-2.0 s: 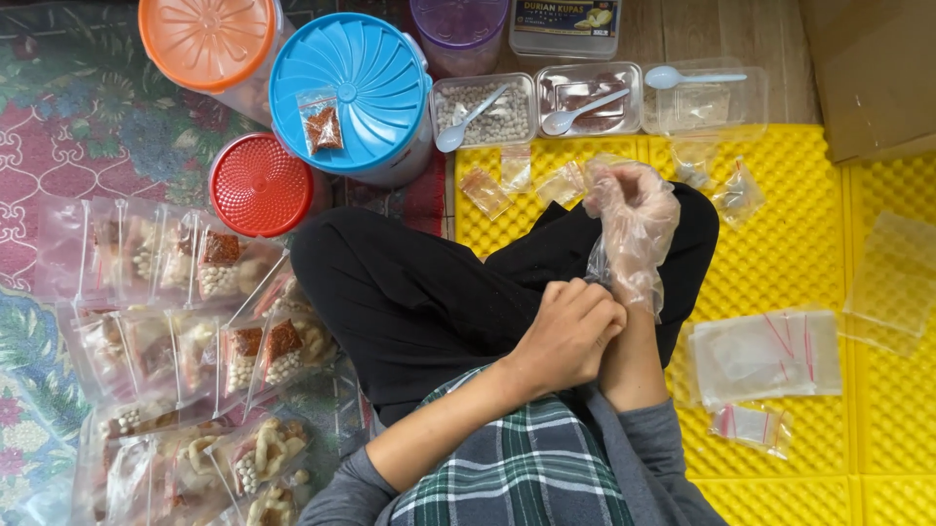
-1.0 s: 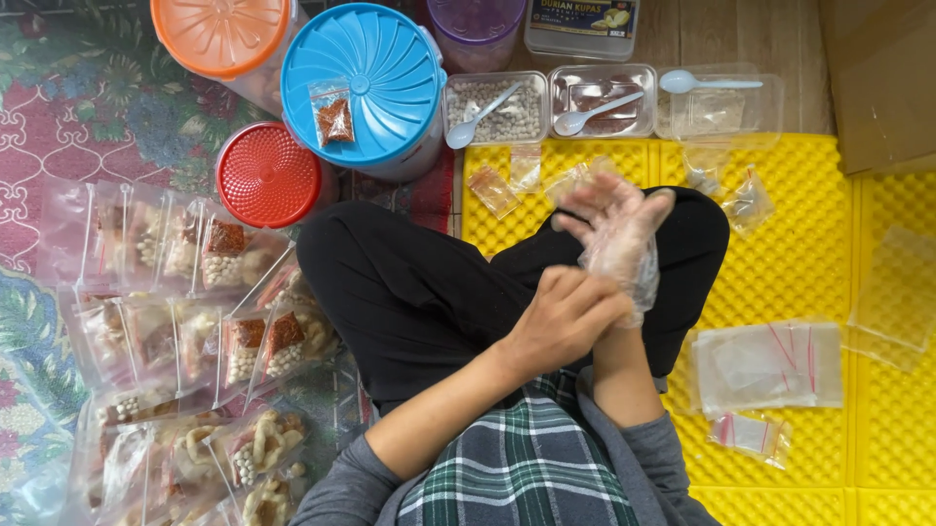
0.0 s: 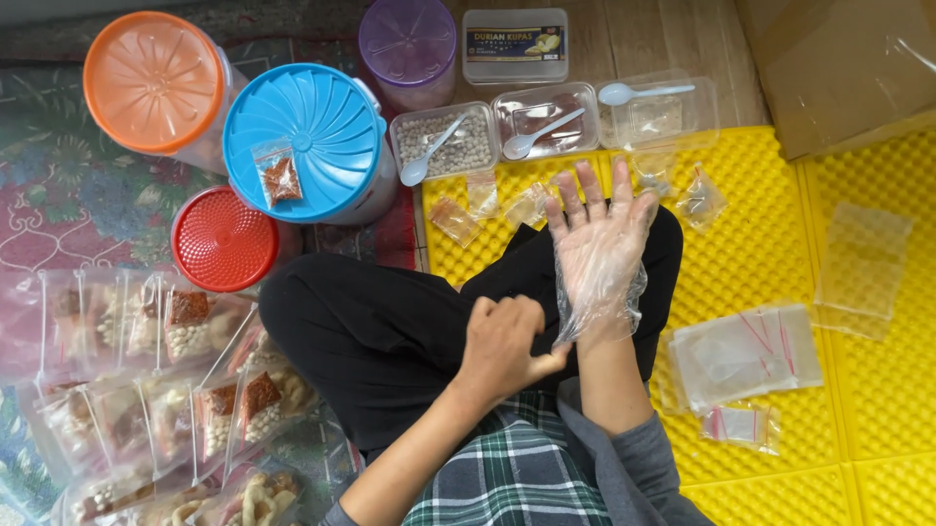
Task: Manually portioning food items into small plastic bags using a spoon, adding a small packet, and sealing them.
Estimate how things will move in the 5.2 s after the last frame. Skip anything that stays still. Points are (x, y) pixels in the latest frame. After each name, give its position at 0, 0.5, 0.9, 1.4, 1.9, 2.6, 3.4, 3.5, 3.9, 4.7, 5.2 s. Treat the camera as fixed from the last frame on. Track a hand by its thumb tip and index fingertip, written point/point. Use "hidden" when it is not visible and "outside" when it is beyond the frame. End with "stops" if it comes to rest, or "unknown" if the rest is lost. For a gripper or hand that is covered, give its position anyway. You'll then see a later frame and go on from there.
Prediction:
small clear zip bag: hidden hidden hidden hidden hidden hidden hidden hidden (489, 206) (486, 250) (457, 221)
small packet of beige powder: (481, 194) (481, 194) (481, 194) (481, 194) (473, 192) (480, 200) (496, 208) (494, 201) (477, 205) (441, 212) (479, 210)
left hand: (565, 347)/(536, 333) (571, 324)/(553, 327) (537, 297)/(521, 275) (462, 221)/(456, 215) (445, 211)/(441, 210) (445, 177)/(445, 167) (479, 198)/(475, 194) (482, 200)/(474, 199) (477, 210)/(471, 211) (413, 187)/(413, 190) (454, 225)/(450, 224)
right hand: (659, 196)/(619, 162) (658, 195)/(635, 169) (541, 142)/(541, 136) (525, 210)/(516, 196) (480, 201)/(492, 203) (475, 201)/(491, 197) (490, 209)/(505, 186) (496, 208)/(510, 181) (490, 205)/(499, 184) (478, 238)/(482, 223) (443, 223)/(446, 197)

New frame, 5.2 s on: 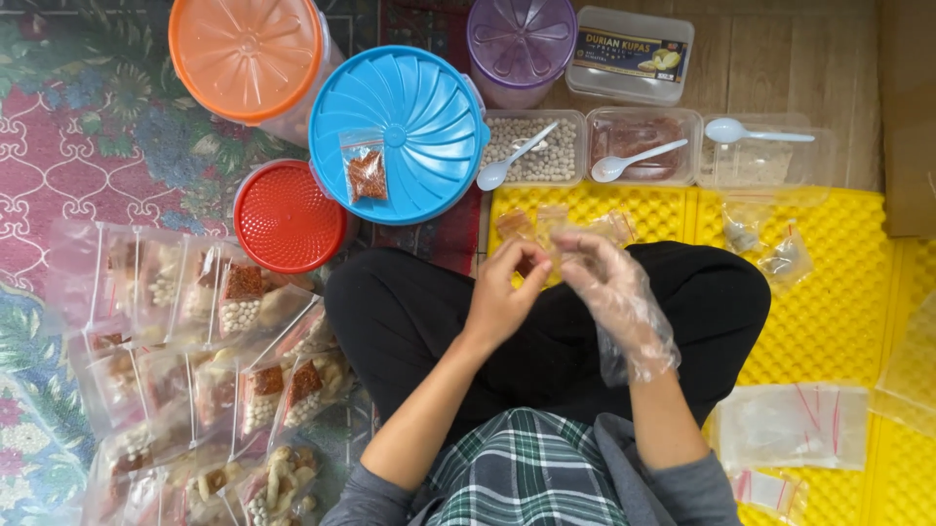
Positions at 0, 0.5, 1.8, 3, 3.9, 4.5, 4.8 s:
small clear zip bag: (556, 263) (578, 378) (582, 417) (600, 391) (568, 358) (582, 301) (578, 259)
left hand: (549, 263)/(544, 261) (567, 386)/(573, 378) (578, 427)/(581, 414) (579, 403)/(577, 397) (562, 362)/(557, 371) (592, 336)/(624, 277) (594, 289)/(617, 232)
right hand: (546, 266)/(550, 235) (579, 391)/(582, 382) (581, 430)/(580, 421) (573, 407)/(603, 367) (574, 354)/(579, 362) (578, 302)/(586, 281) (586, 267)/(595, 248)

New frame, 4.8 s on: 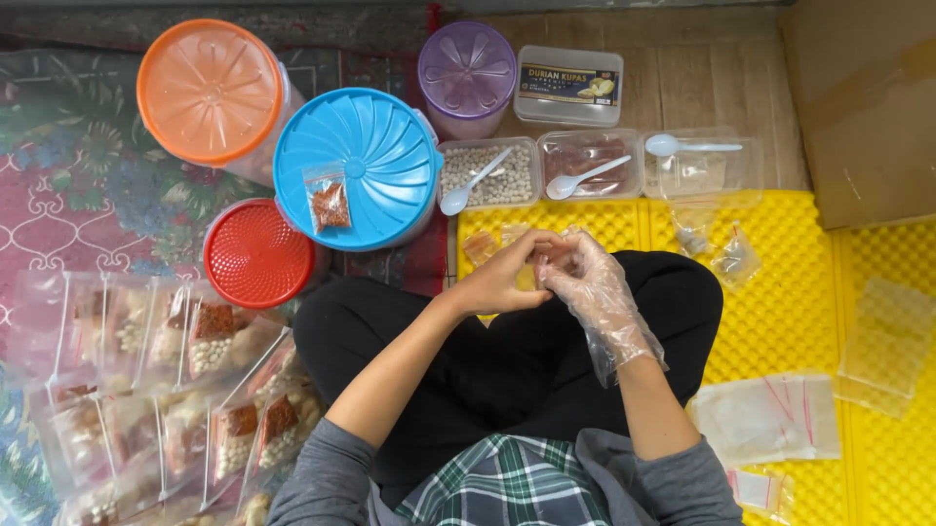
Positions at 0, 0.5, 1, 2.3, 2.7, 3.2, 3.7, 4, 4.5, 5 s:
light blue plastic spoon: (686, 146) (686, 146) (686, 146) (686, 146) (580, 142) (582, 135) (579, 143) (582, 136) (691, 123) (702, 160)
clear rectangular container lid: (702, 164) (702, 164) (702, 164) (702, 164) (598, 166) stops
small clear zip bag: (535, 267) (532, 240) (540, 242) (533, 226) (529, 225) (528, 227) (529, 226) (530, 226) (531, 227) (543, 227)
left hand: (553, 294)/(568, 238) (550, 272)/(549, 223) (552, 265)/(553, 224) (547, 244)/(542, 211) (546, 242)/(540, 208) (550, 245)/(544, 209) (550, 245)/(546, 210) (550, 246)/(544, 211) (552, 245)/(546, 211) (556, 251)/(551, 218)
right hand: (543, 274)/(550, 256) (547, 239)/(560, 224) (544, 242)/(554, 224) (751, 195)/(769, 186) (657, 182)/(667, 175) (600, 124)/(608, 135) (595, 158)/(605, 154) (595, 150)/(602, 146) (710, 146)/(708, 140) (713, 161)/(717, 176)

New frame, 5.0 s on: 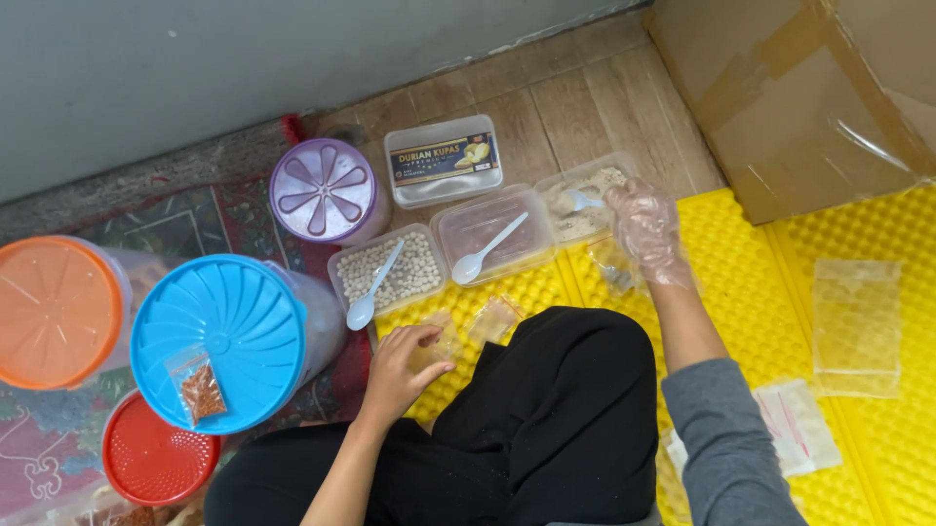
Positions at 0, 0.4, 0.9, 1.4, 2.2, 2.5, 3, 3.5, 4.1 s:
light blue plastic spoon: (600, 202) (643, 213) (607, 208) (624, 206) (637, 210) (605, 210) (613, 207) (642, 204) (615, 202)
small clear zip bag: (434, 343) (441, 340) (442, 343) (476, 275) (554, 223) (561, 221) (560, 215) (560, 220) (564, 234)
left hand: (455, 364)/(441, 331) (459, 361)/(446, 326) (460, 364)/(447, 330) (500, 286)/(484, 249) (574, 234)/(561, 201) (582, 230)/(566, 196) (580, 224)/(560, 190) (580, 234)/(560, 197) (569, 254)/(558, 217)
right hand: (610, 201)/(620, 213) (643, 202)/(648, 205) (595, 203)/(604, 186) (650, 200)/(634, 198) (684, 202)/(663, 203) (626, 196)/(609, 202) (647, 199)/(623, 201) (690, 200)/(668, 199) (584, 225)/(586, 219)

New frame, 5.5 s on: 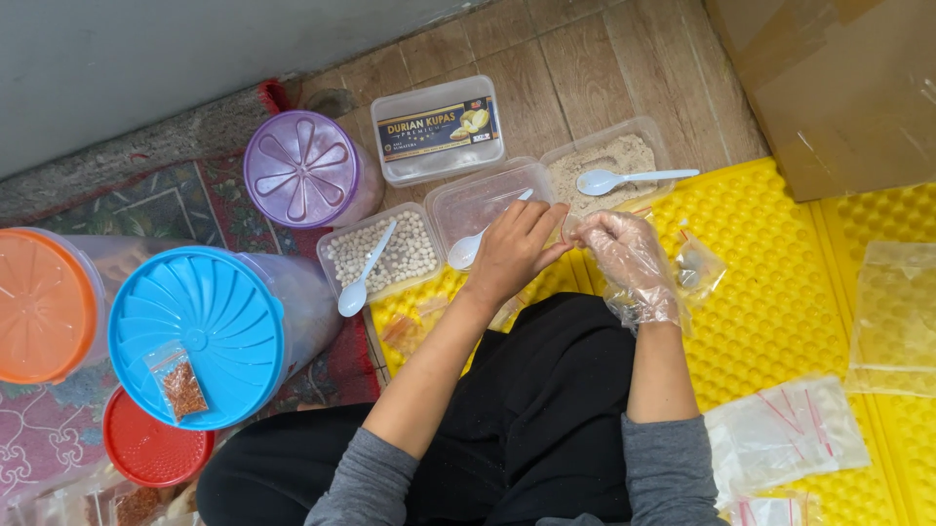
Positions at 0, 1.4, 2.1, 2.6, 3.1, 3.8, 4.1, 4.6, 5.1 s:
light blue plastic spoon: (630, 178) (630, 178) (630, 176) (601, 172) (652, 168) (638, 157) (609, 177) (645, 169) (593, 174)
small clear zip bag: (567, 231) (534, 220) (525, 219) (521, 218) (542, 201) (533, 190) (522, 194) (542, 196) (550, 188)
left hand: (568, 243)/(564, 209) (550, 240)/(537, 201) (544, 239)/(530, 195) (542, 235)/(523, 191) (564, 215)/(548, 172) (559, 194)/(536, 158) (543, 194)/(526, 161) (561, 208)/(549, 167) (571, 191)/(554, 154)
right hand: (587, 234)/(573, 239) (876, 309)/(913, 309) (677, 164)/(685, 162) (645, 158)/(621, 158) (736, 168)/(703, 168) (716, 155)/(682, 157) (652, 159)/(633, 163) (728, 166)/(700, 167) (629, 162)/(613, 169)

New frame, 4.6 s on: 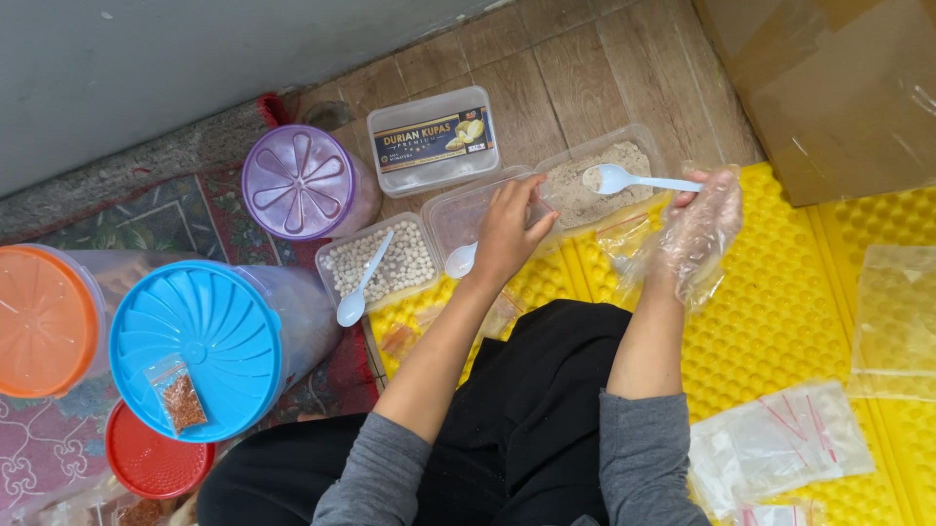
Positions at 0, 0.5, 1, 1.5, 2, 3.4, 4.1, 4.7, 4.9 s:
light blue plastic spoon: (638, 180) (583, 186) (589, 183) (599, 188) (625, 177) (632, 180) (611, 185) (645, 180) (627, 180)
left hand: (557, 217)/(544, 177) (566, 201)/(548, 164) (578, 203)/(552, 164) (556, 201)/(535, 166) (569, 214)/(556, 176) (572, 213)/(558, 174) (566, 207)/(549, 170) (567, 211)/(554, 172) (574, 211)/(559, 173)
right hand: (722, 175)/(694, 176) (621, 174)/(605, 180) (657, 167)/(630, 178) (647, 168)/(628, 171) (717, 165)/(681, 169) (721, 172)/(688, 172) (661, 171)/(644, 169) (729, 176)/(700, 177) (722, 170)/(687, 173)

